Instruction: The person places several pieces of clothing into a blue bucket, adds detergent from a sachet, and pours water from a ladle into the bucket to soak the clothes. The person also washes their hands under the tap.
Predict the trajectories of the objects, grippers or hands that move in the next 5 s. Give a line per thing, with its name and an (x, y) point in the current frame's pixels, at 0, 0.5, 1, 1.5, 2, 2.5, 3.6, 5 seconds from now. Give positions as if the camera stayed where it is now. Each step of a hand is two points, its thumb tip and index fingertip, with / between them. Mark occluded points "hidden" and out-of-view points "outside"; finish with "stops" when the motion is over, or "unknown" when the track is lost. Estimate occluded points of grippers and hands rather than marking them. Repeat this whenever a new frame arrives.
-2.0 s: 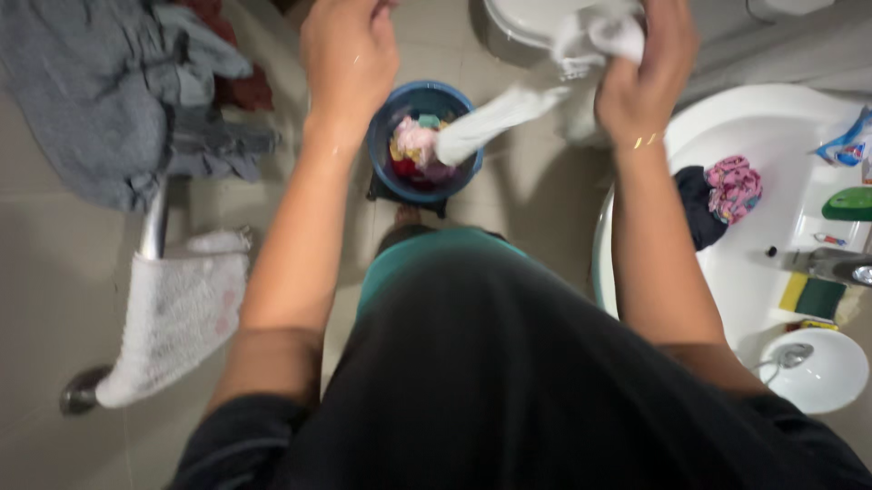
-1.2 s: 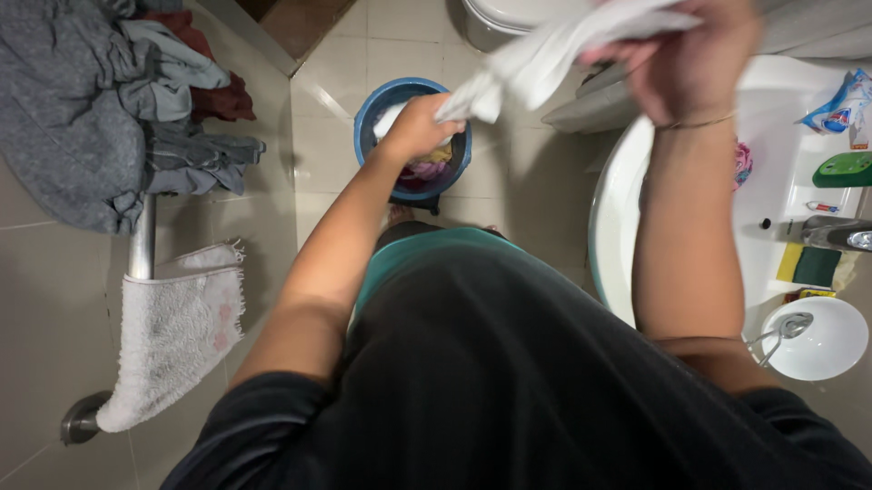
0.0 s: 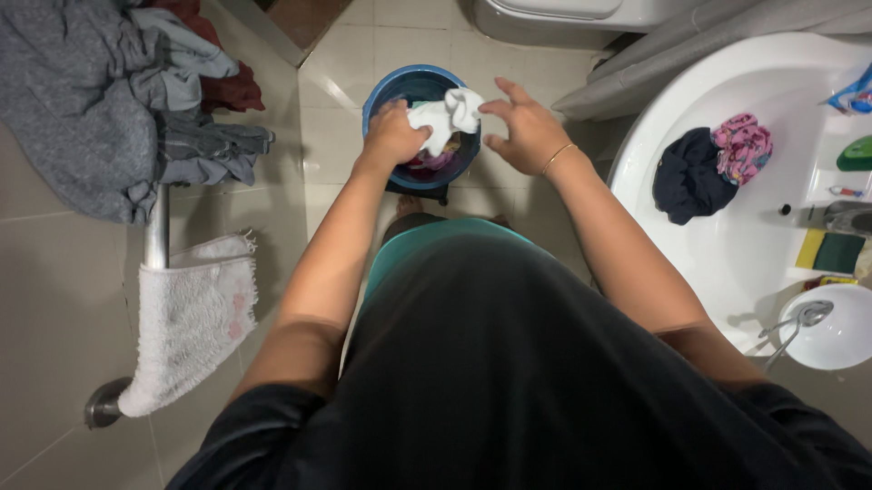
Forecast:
pink patterned garment: (741, 147) (741, 147) (739, 140) (769, 128) (494, 74) (420, 78) (504, 78) (497, 140)
left hand: (432, 129)/(410, 101) (577, 137)/(575, 94) (641, 162)/(643, 119) (621, 103)/(625, 56) (463, 66)/(459, 62) (425, 96)/(420, 68) (413, 76)/(416, 71) (678, 136)/(687, 93)
right hand: (488, 139)/(483, 109) (694, 136)/(706, 129) (703, 167)/(707, 170) (806, 107)/(815, 112) (559, 42)/(555, 43) (465, 8)/(460, 20) (629, 62)/(618, 51) unknown

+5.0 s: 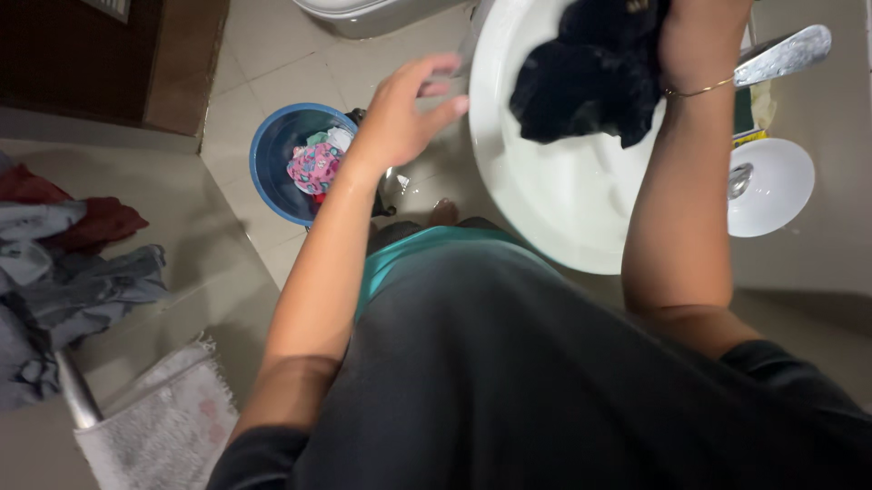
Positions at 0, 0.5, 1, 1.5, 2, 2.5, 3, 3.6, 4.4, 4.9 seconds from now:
dark navy garment: hidden (381, 80) (301, 142) (325, 157) (317, 180) stops
left hand: (460, 108)/(452, 63) (318, 127)/(285, 106) (203, 189)/(169, 176) (247, 214)/(212, 174) (366, 225)/(367, 192) (494, 262)/(484, 258) (525, 300)/(543, 280) (416, 200)/(424, 164) (447, 84)/(449, 57) outside

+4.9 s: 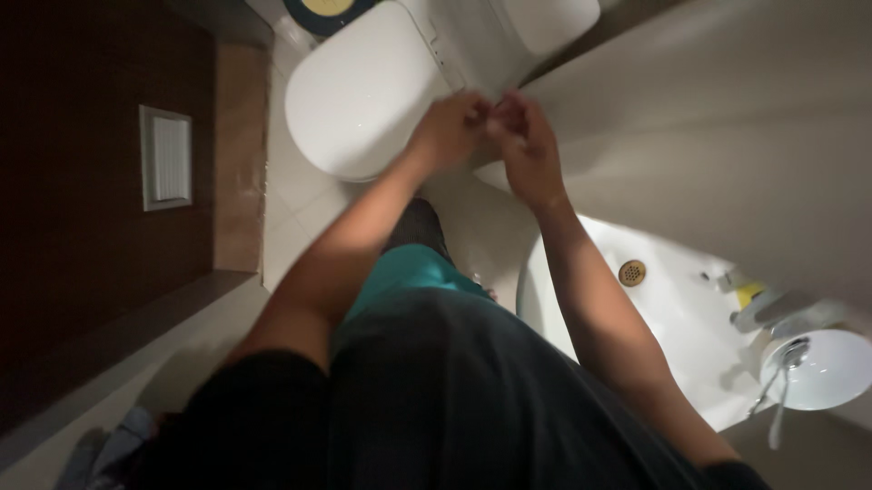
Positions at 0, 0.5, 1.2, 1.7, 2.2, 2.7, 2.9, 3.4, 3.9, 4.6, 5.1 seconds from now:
orange detergent sachet: hidden outside (425, 0) (477, 188) (489, 353) (545, 337) (532, 375) (462, 474) outside outside outside
left hand: (491, 135)/(488, 114) outside outside (470, 183)/(482, 187) (503, 367)/(490, 363) (536, 339)/(533, 332) (522, 373)/(520, 367) (449, 445)/(454, 442) (353, 466)/(366, 468) outside outside/(403, 482)
right hand: (492, 129)/(503, 97) (485, 74)/(497, 58) (460, 57)/(416, 67) (531, 294)/(552, 258) (528, 355)/(528, 354) (550, 341)/(550, 334) (533, 368)/(536, 366) (472, 468)/(465, 477) outside outside (432, 487)/(429, 476)

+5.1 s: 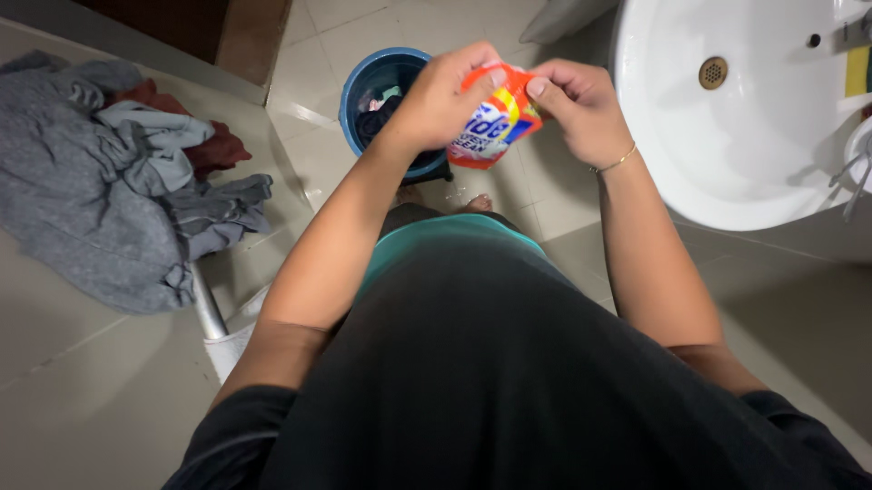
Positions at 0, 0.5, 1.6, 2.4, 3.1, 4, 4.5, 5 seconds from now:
orange detergent sachet: (490, 120) (503, 116) (481, 136) (521, 348) (521, 449) (667, 190) (705, 105) (734, 83)
left hand: (501, 75)/(495, 77) (509, 124)/(503, 95) (483, 113)/(485, 104) (545, 350)/(545, 344) (539, 446)/(539, 442) (701, 183)/(698, 174) (728, 74)/(732, 68) (761, 53)/(755, 64)
right hand: (531, 85)/(521, 91) (554, 66)/(538, 74) (511, 119)/(508, 115) (561, 383)/(566, 383) (547, 484)/(559, 488) (730, 191)/(711, 191) unknown

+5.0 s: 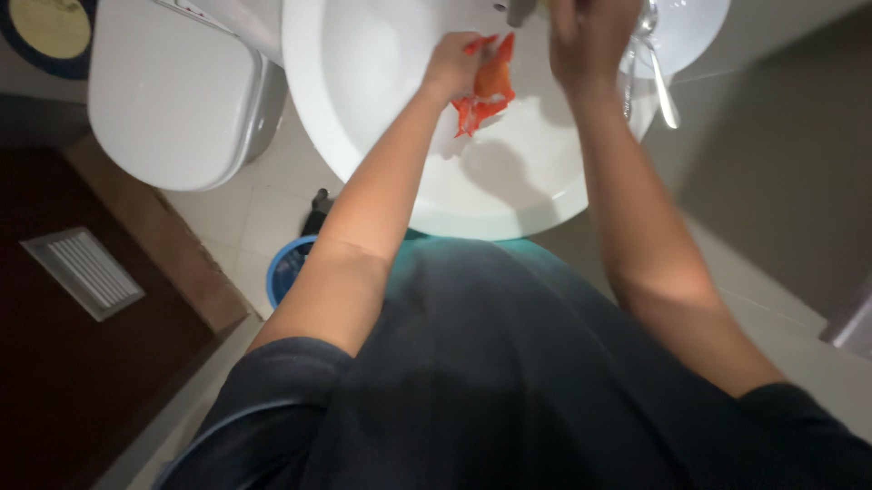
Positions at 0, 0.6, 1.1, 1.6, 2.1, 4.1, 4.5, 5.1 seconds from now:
orange detergent sachet: (488, 82) (478, 63) (486, 69) (463, 82) (458, 74) (468, 86) (488, 44) (440, 117)
left hand: (479, 46)/(487, 52) (472, 26)/(463, 34) (484, 36)/(485, 30) (460, 55)/(443, 63) (468, 43)/(452, 36) (502, 42)/(487, 53) (486, 45)/(482, 52) (442, 109)/(432, 112)
right hand: outside (481, 30)/(489, 59) (496, 55)/(491, 46) (488, 49)/(483, 63) (489, 57)/(486, 58) outside unknown

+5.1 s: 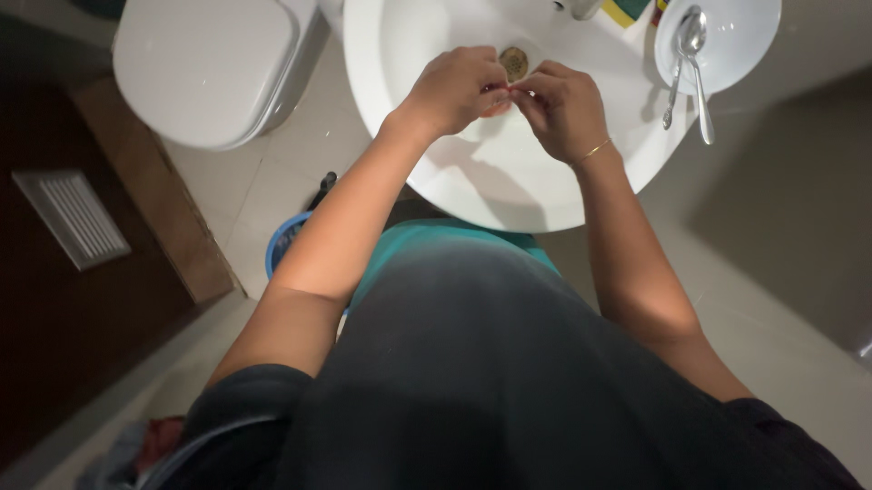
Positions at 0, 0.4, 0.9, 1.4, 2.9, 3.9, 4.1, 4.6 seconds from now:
orange detergent sachet: (500, 99) (509, 128) (496, 183) (465, 220) (269, 377) (343, 337) (342, 328) (345, 319)
left hand: (504, 92)/(493, 93) (501, 126)/(501, 118) (508, 150)/(500, 158) (458, 172)/(465, 171) (244, 378)/(253, 363) (331, 330)/(333, 320) (327, 322)/(333, 316) (334, 316)/(334, 307)
right hand: (518, 91)/(518, 88) (522, 126)/(522, 127) (529, 169)/(521, 173) (478, 189)/(480, 193) (251, 355)/(261, 348) (349, 314)/(352, 315) (350, 304)/(352, 306) (353, 295)/(355, 296)

